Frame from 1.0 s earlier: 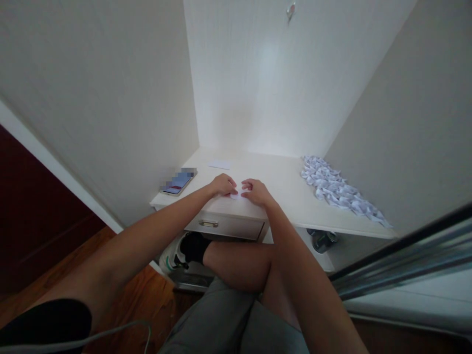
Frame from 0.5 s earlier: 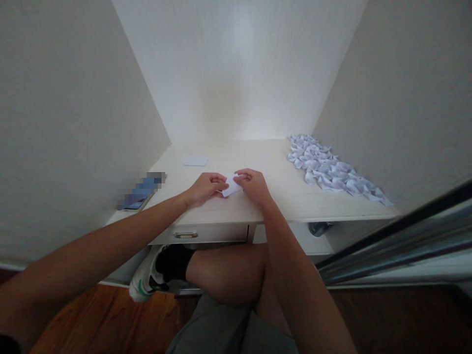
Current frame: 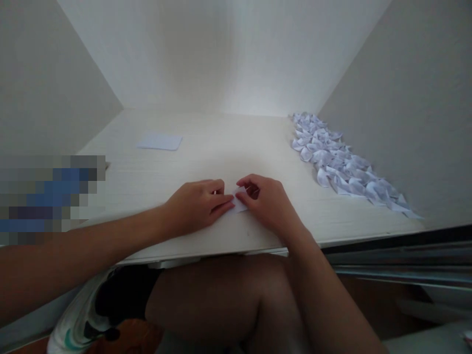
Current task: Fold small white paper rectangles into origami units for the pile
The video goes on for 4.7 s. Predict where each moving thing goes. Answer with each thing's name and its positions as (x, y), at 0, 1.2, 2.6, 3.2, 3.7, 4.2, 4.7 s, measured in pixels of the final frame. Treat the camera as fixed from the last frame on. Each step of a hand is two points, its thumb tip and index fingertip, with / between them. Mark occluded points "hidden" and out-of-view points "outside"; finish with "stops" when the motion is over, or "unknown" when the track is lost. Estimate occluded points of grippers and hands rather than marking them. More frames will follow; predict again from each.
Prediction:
left hand: (234, 203)/(232, 201) (233, 201)/(230, 200) (230, 200)/(224, 207) (225, 204)/(225, 209) (223, 206)/(229, 207) (222, 205)/(230, 205) (229, 209)/(231, 205)
right hand: (239, 192)/(235, 185) (244, 198)/(233, 197) (243, 207)/(231, 208) (243, 209)/(236, 212) (241, 210)/(234, 203) (241, 211)/(234, 204) (240, 220)/(234, 198)

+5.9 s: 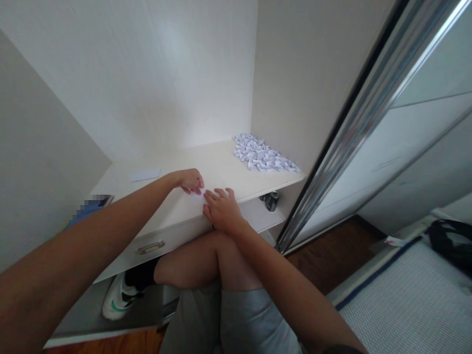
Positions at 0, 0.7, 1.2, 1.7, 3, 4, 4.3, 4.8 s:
small white folded paper: (201, 195) (201, 202) (191, 215) (189, 215) (195, 217) stops
left hand: (208, 187)/(204, 187) (206, 210)/(193, 199) (192, 218)/(185, 202) (192, 216)/(185, 210) (197, 217)/(192, 208) (188, 222)/(190, 210) (191, 228)/(198, 222) (188, 221)/(193, 220)
right hand: (204, 205)/(202, 196) (204, 205)/(203, 195) (196, 218)/(189, 207) (195, 217)/(193, 212) (195, 217)/(204, 208) (201, 212)/(209, 206) (201, 213)/(209, 205) (200, 210)/(203, 208)

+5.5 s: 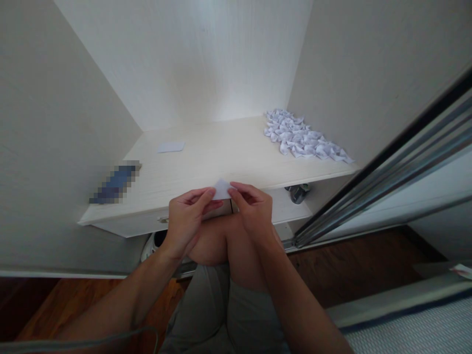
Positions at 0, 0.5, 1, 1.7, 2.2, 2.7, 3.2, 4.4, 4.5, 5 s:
small white folded paper: (222, 191) (226, 195) (220, 199) (215, 206) (214, 206) (211, 205) (218, 199) (225, 192) (225, 192) (219, 198)
left hand: (216, 189)/(213, 189) (219, 191)/(215, 193) (215, 198)/(212, 196) (210, 220)/(211, 206) (200, 211)/(208, 209) (200, 213)/(206, 211) (211, 209)/(214, 208) (225, 196)/(219, 190) (223, 197)/(218, 190) (207, 198)/(194, 198)
right hand: (229, 189)/(228, 184) (236, 188)/(234, 190) (226, 197)/(233, 195) (223, 201)/(231, 196) (228, 200)/(226, 196) (218, 213)/(219, 204) (226, 206)/(228, 205) (228, 195)/(234, 189) (229, 196)/(234, 189) (228, 201)/(242, 199)

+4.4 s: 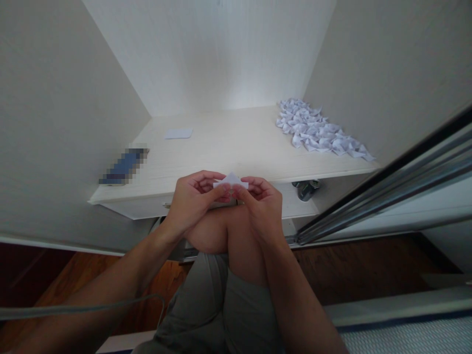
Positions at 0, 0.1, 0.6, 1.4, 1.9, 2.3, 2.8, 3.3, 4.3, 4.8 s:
small white folded paper: (232, 181) (232, 182) (225, 186) (221, 194) (219, 196) (214, 199) (213, 198) (215, 197) (218, 189) (219, 191)
left hand: (232, 186)/(226, 179) (229, 186)/(224, 179) (212, 186)/(199, 185) (211, 195)/(200, 190) (207, 195)/(206, 194) (204, 197)/(208, 204) (203, 198)/(207, 210) (210, 195)/(208, 208) (212, 196)/(207, 186) (213, 198)/(208, 188)
right hand: (234, 184)/(241, 179) (235, 185)/(241, 179) (234, 191)/(250, 189) (229, 197)/(234, 193) (224, 197)/(227, 196) (219, 200)/(221, 198) (222, 198)/(218, 207) (223, 195)/(222, 207) (222, 194)/(224, 183) (219, 199)/(220, 184)

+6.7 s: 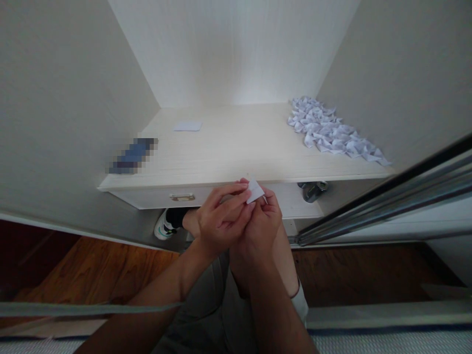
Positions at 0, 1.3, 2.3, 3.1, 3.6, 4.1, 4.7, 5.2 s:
small white folded paper: (254, 191) (243, 193) (228, 198) (217, 199) (221, 205) (219, 206) (220, 215) (223, 213)
left hand: (247, 203)/(252, 194) (245, 188)/(238, 180) (231, 212)/(227, 189) (220, 199)/(207, 196) (214, 210)/(223, 206) (207, 207)/(220, 208) (213, 212)/(220, 214) (219, 211)/(221, 208)

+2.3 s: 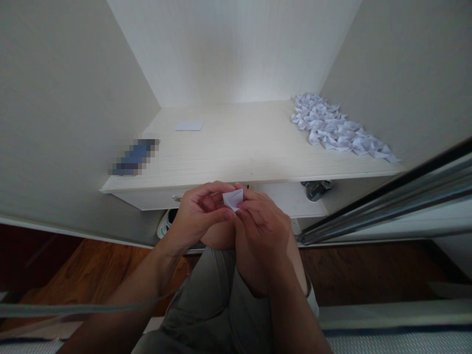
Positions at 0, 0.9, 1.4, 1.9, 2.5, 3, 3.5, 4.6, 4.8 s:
small white folded paper: (233, 200) (223, 201) (227, 206) (225, 208) (226, 217) (230, 215) (231, 206) (214, 236) (207, 255)
left hand: (237, 214)/(233, 190) (226, 200)/(212, 197) (219, 212)/(230, 208) (212, 209)/(227, 210) (219, 215)/(227, 217) (225, 213)/(229, 211) (229, 200)/(225, 193) (214, 252)/(210, 224) (215, 276)/(214, 249)
right hand: (239, 205)/(231, 211) (230, 208)/(239, 197) (231, 210)/(225, 214) (226, 210)/(226, 211) (230, 217)/(235, 218) (233, 212)/(227, 220) (230, 209)/(227, 215) (220, 240)/(221, 255) (211, 259)/(215, 278)

